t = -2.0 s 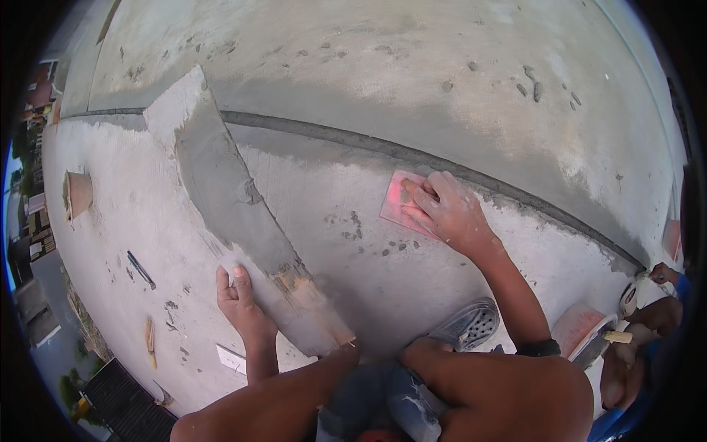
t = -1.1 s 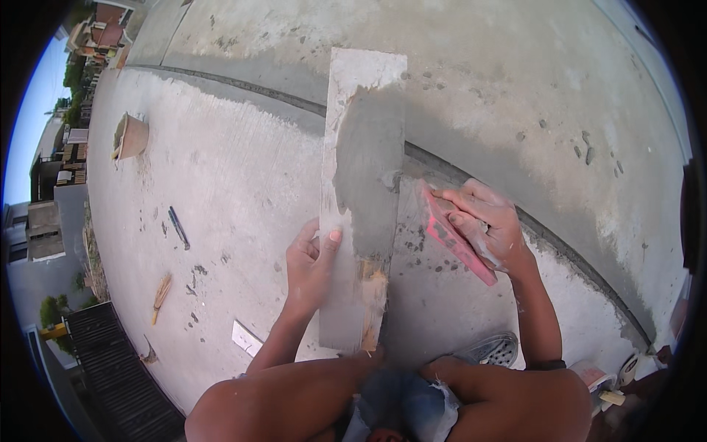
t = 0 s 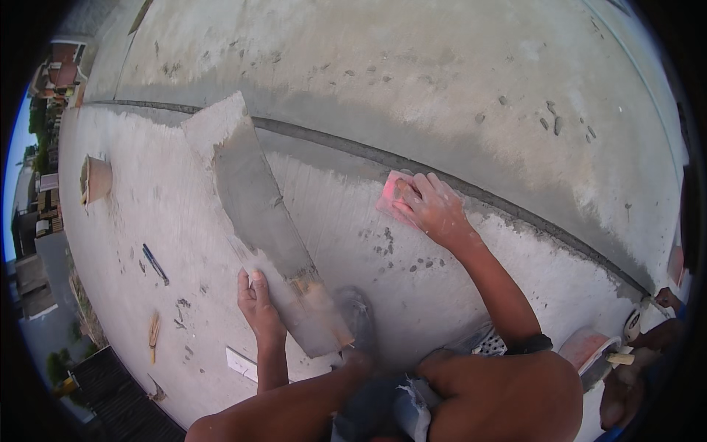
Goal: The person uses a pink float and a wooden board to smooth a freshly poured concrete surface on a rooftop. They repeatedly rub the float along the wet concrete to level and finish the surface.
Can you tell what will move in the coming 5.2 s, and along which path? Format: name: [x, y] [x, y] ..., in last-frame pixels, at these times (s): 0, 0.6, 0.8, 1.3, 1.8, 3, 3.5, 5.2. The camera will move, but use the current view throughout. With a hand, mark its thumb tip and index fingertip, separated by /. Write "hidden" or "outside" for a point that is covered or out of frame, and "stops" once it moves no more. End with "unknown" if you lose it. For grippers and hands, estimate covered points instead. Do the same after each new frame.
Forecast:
pink hand float: [407, 201] [421, 215] [425, 234] [417, 168] [464, 181] [564, 325] [568, 372] [569, 375]
cement-smeared wooden board: [265, 227] [274, 221] [278, 224] [270, 228] [270, 229] [274, 196] hidden [363, 147]
left hand: [254, 272]/[257, 259] [265, 276]/[267, 262] [266, 275]/[268, 263] [259, 275]/[262, 263] [260, 276]/[261, 264] [255, 236]/[247, 220] unknown
right hand: [398, 208]/[403, 190] [415, 220]/[419, 204] [417, 236]/[420, 220] [397, 152]/[407, 155] [440, 166]/[448, 169] [581, 317]/[569, 304] [578, 360]/[577, 361] [574, 365]/[571, 360]

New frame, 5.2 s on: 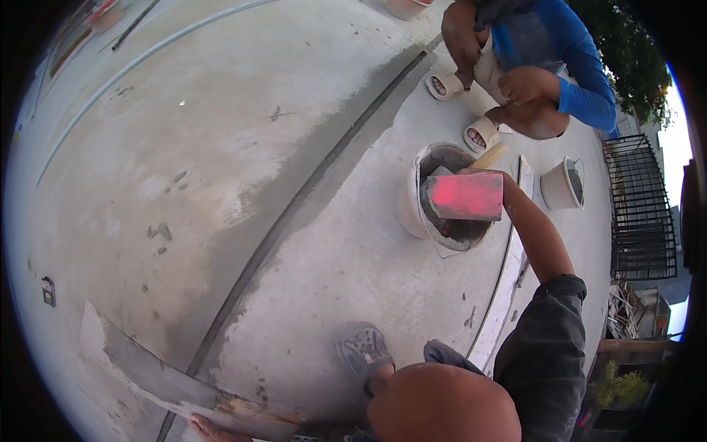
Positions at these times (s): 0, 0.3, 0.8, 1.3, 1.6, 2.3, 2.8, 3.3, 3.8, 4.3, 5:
pink hand float: [466, 197] [427, 227] [236, 384] [231, 418] [256, 414] [221, 403] [233, 401] [218, 400] [203, 397] [226, 401] [208, 391]
cement-smeared wooden board: [177, 389] [185, 382] [212, 398] [206, 411] [205, 425] outside stops
left hand: [216, 416]/[189, 412] [202, 412]/[203, 398] [227, 425]/[227, 412] [232, 435]/[228, 428] outside/[228, 439] outside stops
right hand: [454, 192]/[449, 191] [416, 223]/[398, 216] [246, 385]/[219, 382] [228, 416]/[208, 411] [234, 411]/[232, 412] [222, 404]/[206, 397] [227, 404]/[216, 396] [213, 404]/[205, 395] [211, 406]/[198, 398] [222, 407]/[216, 398] [211, 395]/[203, 388]

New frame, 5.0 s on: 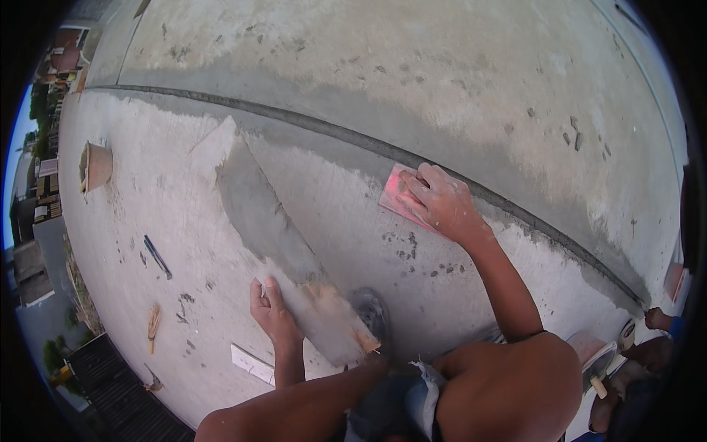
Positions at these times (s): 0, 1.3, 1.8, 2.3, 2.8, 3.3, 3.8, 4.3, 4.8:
pink hand float: [411, 197] [446, 272] [483, 282] [448, 219] [448, 254] [449, 254] [433, 249] [419, 240] [413, 235]
cement-smeared wooden board: [276, 243] [380, 216] [305, 225] [295, 237] [291, 235] [295, 237] [296, 240] [287, 241] [289, 242]
left hand: [268, 277]/[272, 270] [355, 257]/[352, 239] [287, 258]/[288, 248] [282, 272]/[283, 264] [279, 272]/[279, 264] [283, 274]/[283, 264] [283, 274]/[286, 266] [277, 276]/[281, 268] [277, 275]/[280, 267]
right hand: [407, 203]/[410, 188] [432, 260]/[418, 237] [482, 267]/[469, 253] [441, 223]/[446, 199] [440, 246]/[441, 224] [439, 246]/[439, 226] [425, 238]/[423, 221] [412, 229]/[412, 212] [399, 220]/[402, 208]

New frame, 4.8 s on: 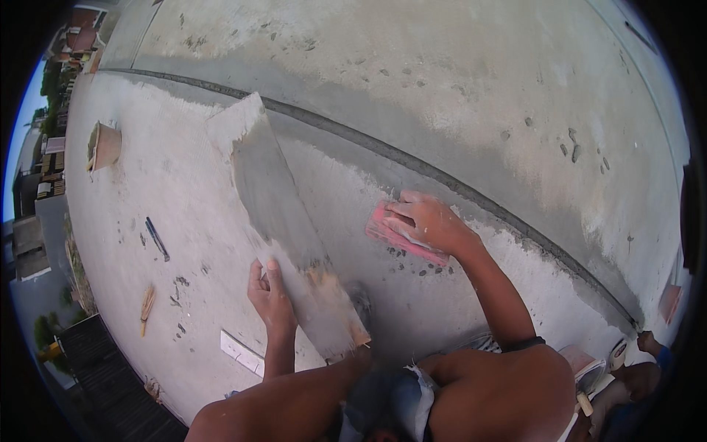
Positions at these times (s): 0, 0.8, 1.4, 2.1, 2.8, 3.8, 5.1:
pink hand float: [405, 233] [413, 248] [462, 256] [458, 219] [502, 257] [475, 258] [470, 232]
cement-smeared wooden board: [284, 230] [280, 227] [306, 222] [318, 225] [334, 218] [413, 210] [310, 229]
left hand: [270, 260]/[274, 253] [267, 258]/[270, 249] [289, 258]/[290, 247] [300, 257]/[298, 246] [312, 255]/[311, 241] [381, 237]/[380, 221] [289, 253]/[292, 248]
right hand: [392, 217]/[396, 206] [400, 237]/[404, 222] [451, 250]/[454, 234] [446, 224]/[454, 208] [485, 246]/[492, 237] [465, 250]/[455, 227] [459, 232]/[460, 210]

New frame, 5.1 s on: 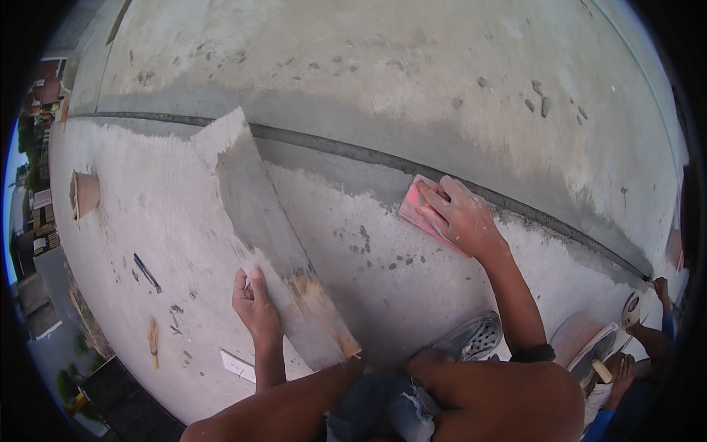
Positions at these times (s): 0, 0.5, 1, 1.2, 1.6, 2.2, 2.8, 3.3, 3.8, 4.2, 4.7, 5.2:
pink hand float: [435, 214] [418, 238] [408, 212] [413, 243] [392, 236] [381, 208] [429, 276] [476, 250] [463, 247] [454, 253] [448, 222] [427, 209]
cement-smeared wooden board: [271, 241] [269, 239] [263, 240] [268, 236] [274, 233] [341, 217] [342, 223] [282, 233] [290, 231] [293, 227] [315, 220] [300, 205]
left hand: [253, 269]/[258, 262] [252, 268]/[257, 261] [251, 267]/[254, 260] [253, 266]/[256, 258] [260, 263]/[263, 252] [309, 234]/[316, 222] [312, 234]/[315, 222] [263, 257]/[268, 248] [273, 263]/[275, 253] [276, 260]/[278, 249] [293, 252]/[298, 241] [280, 245]/[284, 229]
right hand: [424, 216]/[420, 192] [409, 226]/[406, 207] [400, 217]/[397, 195] [397, 236]/[398, 215] [376, 219]/[378, 202] [379, 207]/[367, 174] [408, 249]/[396, 229] [473, 240]/[474, 222] [455, 241]/[457, 219] [448, 246]/[449, 227] [433, 230]/[436, 211] [411, 217]/[419, 201]

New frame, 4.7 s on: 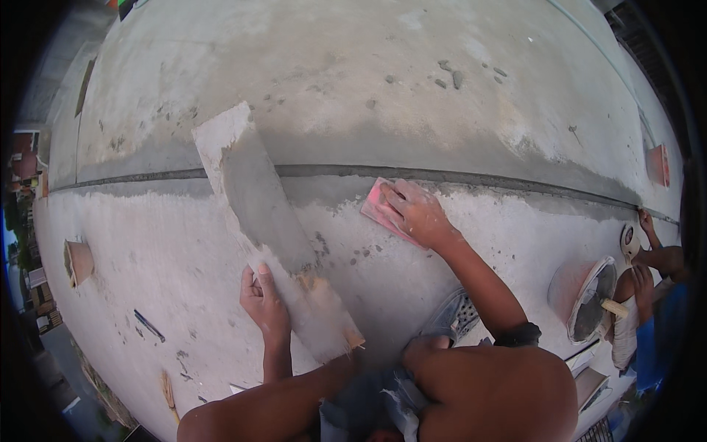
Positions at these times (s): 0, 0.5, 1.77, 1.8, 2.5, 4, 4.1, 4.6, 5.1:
pink hand float: [393, 211] [370, 205] [310, 211] [311, 209] [359, 239] [310, 172] [318, 171] [370, 167] [350, 171]
cement-smeared wooden board: [273, 235] [257, 225] [222, 251] [223, 250] [239, 224] [232, 280] [234, 279] stops
left hand: [259, 265]/[264, 257] [246, 261]/[250, 249] [222, 285]/[223, 278] [223, 284]/[225, 276] [226, 245]/[236, 239] [219, 298]/[224, 297] stops
right hand: [381, 221]/[381, 204] [356, 214]/[362, 200] [299, 216]/[298, 201] [299, 220]/[297, 206] [349, 230]/[335, 208] [286, 163]/[306, 160] [292, 162]/[313, 159] [340, 156]/[360, 159] [321, 162]/[337, 159]

